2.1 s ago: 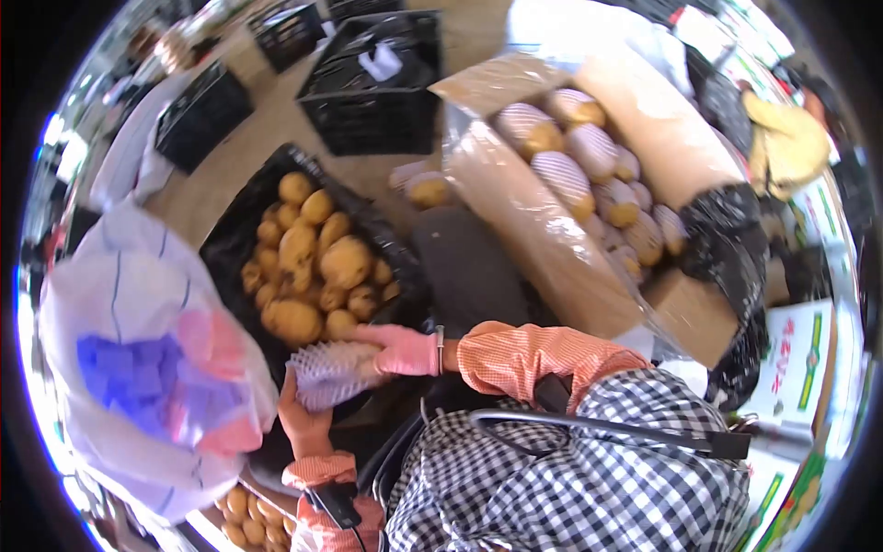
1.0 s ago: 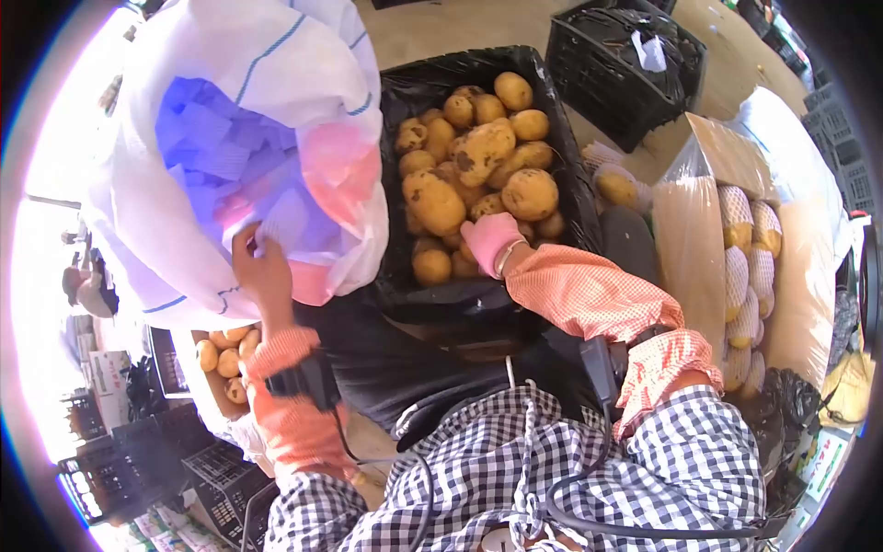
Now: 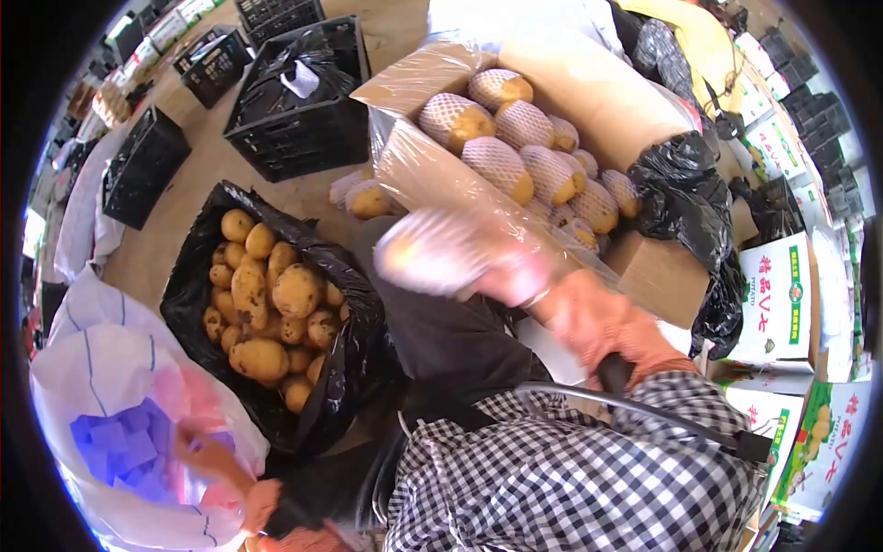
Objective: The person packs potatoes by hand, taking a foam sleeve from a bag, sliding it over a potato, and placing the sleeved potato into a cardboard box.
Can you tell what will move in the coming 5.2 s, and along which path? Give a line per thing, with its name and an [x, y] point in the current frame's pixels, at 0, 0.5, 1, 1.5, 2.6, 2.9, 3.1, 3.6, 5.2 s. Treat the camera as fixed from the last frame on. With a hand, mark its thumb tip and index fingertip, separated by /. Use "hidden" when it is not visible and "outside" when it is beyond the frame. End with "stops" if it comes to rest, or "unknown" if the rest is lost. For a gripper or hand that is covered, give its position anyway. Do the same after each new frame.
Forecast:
yellow potato: [430, 254] hidden hidden hidden hidden hidden hidden hidden [569, 225]
pale purple foam net sleeve: [437, 254] hidden hidden hidden hidden hidden hidden hidden [566, 222]
yellow potato: [295, 399] [295, 399] [290, 409] [277, 384] [601, 167] stops
pale purple foam net sleeve: hidden hidden [182, 460] [289, 393] [599, 165] stops
large round potato: [295, 291] [295, 291] [295, 291] [295, 291] [287, 299] [274, 304] [254, 332] [297, 357] [296, 358]
pale purple foam net sleeve: hidden hidden hidden hidden hidden [184, 434] [212, 352] [231, 382] [294, 364]
left hand: [192, 425]/[179, 422] [228, 437]/[198, 429] [195, 462]/[188, 461] [244, 417]/[241, 405] [176, 424]/[177, 425] [185, 434]/[181, 445] [242, 373]/[212, 350] [211, 384]/[209, 368] [239, 418]/[230, 416]
right hand: [447, 286]/[436, 243] [567, 198]/[555, 170] [298, 423]/[283, 401] [277, 402]/[258, 368] [298, 311]/[259, 289] [273, 327]/[259, 276] [249, 384]/[245, 292] [302, 319]/[279, 330] [323, 299]/[283, 325]

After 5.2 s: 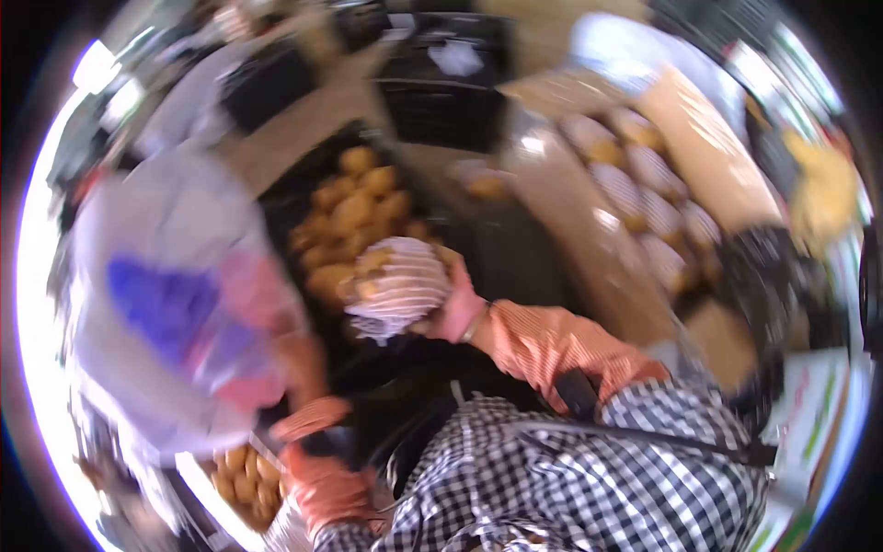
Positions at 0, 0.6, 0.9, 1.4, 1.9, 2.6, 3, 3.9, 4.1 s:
large round potato: [400, 283] [692, 274] stops
pale purple foam net sleeve: [397, 287] [695, 276] stops
long potato with dark spots: [355, 221] [355, 221] [355, 221] [346, 228] [374, 249] [599, 121] [649, 167] [683, 177] [683, 177]
pale purple foam net sleeve: hidden hidden [216, 317] [296, 328] [352, 241] [596, 120] [649, 166] [680, 168] [680, 168]
left hand: [300, 323]/[293, 318] [248, 332]/[240, 322] [209, 335]/[195, 322] [294, 336]/[278, 323] [351, 275]/[348, 251] [239, 304]/[233, 297] [231, 326]/[212, 317] [164, 304]/[151, 311] [148, 319]/[125, 315]
right hand: [448, 242]/[401, 250] [705, 268]/[720, 244] [684, 254]/[687, 232] [357, 234]/[326, 228] [350, 276]/[373, 229] [587, 149]/[607, 114] [648, 160]/[646, 139] [360, 172]/[343, 158] [344, 167]/[333, 147]

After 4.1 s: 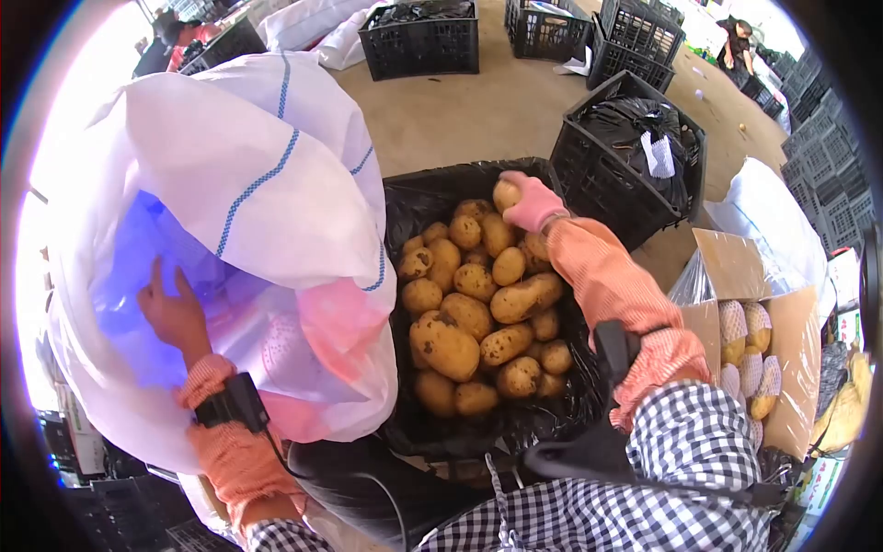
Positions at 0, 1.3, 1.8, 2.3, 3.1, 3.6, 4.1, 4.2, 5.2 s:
yellow oval potato: [509, 196] [577, 385] [526, 426] [537, 422] [523, 473] [782, 315] [755, 322] stops
pale purple foam net sleeve: hidden hidden [419, 444] [518, 458] [511, 468] [777, 317] [756, 321] stops
crumpled black plastic bag: [780, 476] [780, 476] [780, 476] [780, 476] [780, 476] [780, 476] [768, 486] [767, 490] hidden
left hand: [182, 274]/[150, 259] [164, 249]/[162, 240] [385, 438]/[367, 435] [530, 481]/[518, 457] [481, 428]/[502, 422] [336, 349]/[322, 329] [283, 355]/[264, 323] [282, 351]/[265, 320] [311, 427]/[302, 409]
right hand: [515, 219]/[510, 183] [614, 391]/[573, 379] [560, 454]/[544, 397] [528, 457]/[558, 407] [566, 475]/[549, 435] [767, 344]/[796, 333] [765, 499]/[785, 490] [757, 533]/[766, 528] [513, 396]/[514, 355]

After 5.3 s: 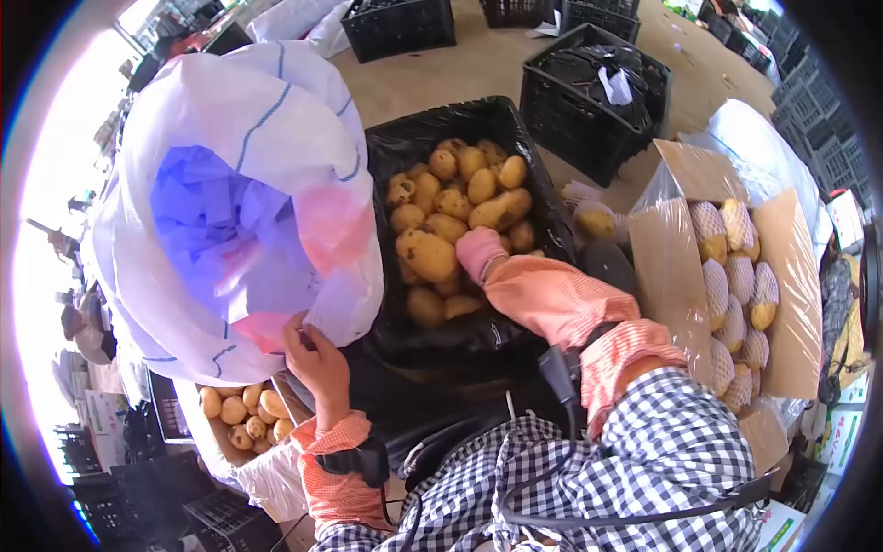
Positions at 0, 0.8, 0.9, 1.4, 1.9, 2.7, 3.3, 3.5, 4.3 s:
yellow potato: [479, 262] [502, 327] [501, 320] [792, 365] [767, 379] stops
pale purple foam net sleeve: [280, 297] [481, 320] [481, 309] [792, 360] [768, 374] stops
yellow potato: hidden hidden hidden hidden hidden [458, 147] [418, 172] [428, 198] [536, 350]
pale purple foam net sleeve: hidden hidden hidden hidden [288, 243] [258, 266] [352, 256] [332, 235] [524, 340]
left hand: [308, 325]/[301, 312] [464, 308]/[475, 293] [480, 309]/[490, 293] [276, 245]/[269, 242] [301, 266]/[289, 249] [275, 305]/[257, 274] [348, 271]/[333, 257] [337, 254]/[321, 237] [486, 302]/[502, 303]
right hand: [472, 267]/[469, 242] [533, 315]/[498, 283] [540, 302]/[504, 287] [767, 381]/[793, 363] [619, 252]/[617, 226] [466, 147]/[472, 130] [405, 187]/[421, 160] [434, 182]/[432, 180] [541, 348]/[519, 281]

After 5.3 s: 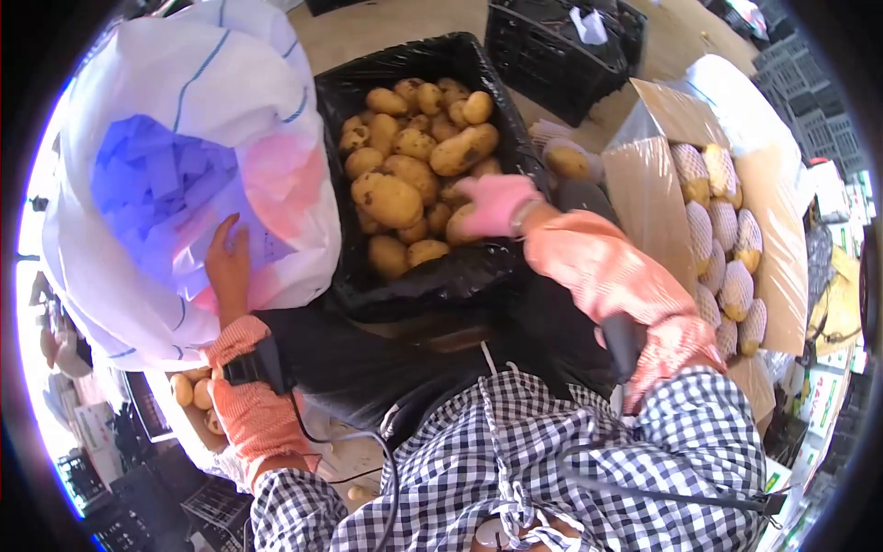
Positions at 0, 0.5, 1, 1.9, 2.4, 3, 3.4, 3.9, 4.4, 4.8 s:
dirt-patched potato: [466, 224] [456, 211] [462, 247] [796, 171] [768, 172] [742, 174] stops
pale purple foam net sleeve: hidden [318, 198] [424, 245] [796, 162] [768, 163] [741, 165] stops
large oblong potato: [388, 200] [388, 200] [388, 200] [388, 200] [388, 200] [379, 192] [431, 231] [463, 275] [487, 277] [487, 260]
pale purple foam net sleeve: hidden hidden hidden hidden hidden [211, 253] [391, 179] [463, 215] [423, 212] [444, 215]
left hand: [244, 234]/[229, 210] [315, 226]/[306, 184] [398, 206]/[413, 200] [186, 226]/[167, 204] [156, 237]/[157, 227] [221, 289]/[213, 273] [369, 186]/[383, 176] [401, 210]/[454, 209] [364, 217]/[402, 201] [439, 254]/[427, 220]
right hand: [479, 231]/[474, 202] [473, 215]/[453, 178] [474, 263]/[454, 206] [781, 168]/[802, 163] [713, 146]/[729, 130] [385, 216]/[384, 165] [474, 199]/[410, 203] [525, 242]/[441, 258] [551, 251]/[470, 251] [521, 256]/[479, 225]

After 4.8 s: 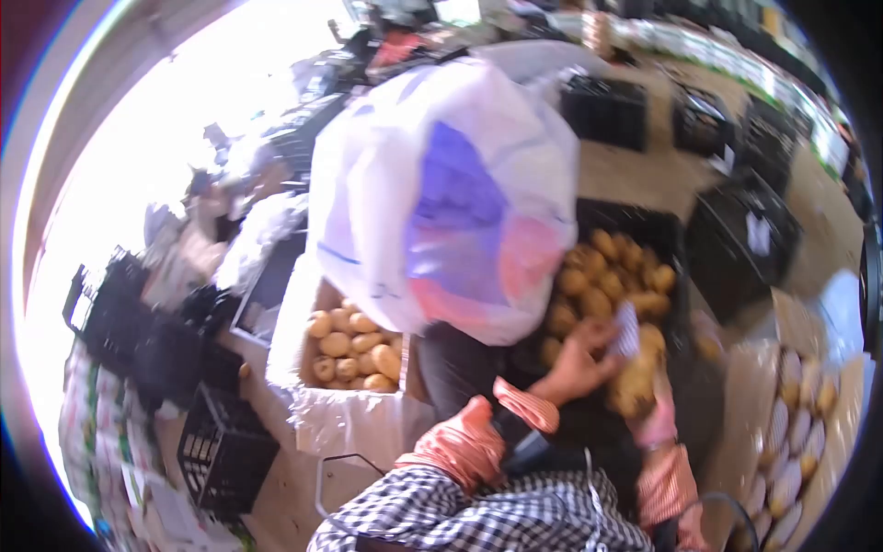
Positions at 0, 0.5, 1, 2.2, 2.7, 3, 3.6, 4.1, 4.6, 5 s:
large oblong potato: [636, 373] [619, 373] [722, 372] [797, 427] stops
pale purple foam net sleeve: [625, 331] [604, 366] [722, 361] [799, 418] stops
long yellow potato: hidden hidden hidden [626, 288] [625, 328] [630, 328] [610, 395] [810, 390] hidden hidden
pale purple foam net sleeve: hidden hidden hidden [493, 270] [614, 285] [623, 305] [600, 377] [812, 379] hidden hidden
left hand: [614, 351]/[617, 327] [593, 368]/[607, 348] [485, 271]/[488, 269] [494, 296]/[500, 257] [602, 297]/[613, 275] [618, 327]/[627, 307] [590, 340]/[603, 350] [504, 268]/[501, 258] [444, 249]/[452, 233] [458, 282]/[464, 249]
right hand: [662, 369]/[643, 346] [620, 400]/[631, 349] [744, 379]/[761, 357] [635, 309]/[632, 283] [651, 314]/[627, 308] [625, 334]/[634, 320] [646, 395]/[621, 360] [791, 403]/[810, 376] [805, 385]/[816, 368] [598, 325]/[615, 294]

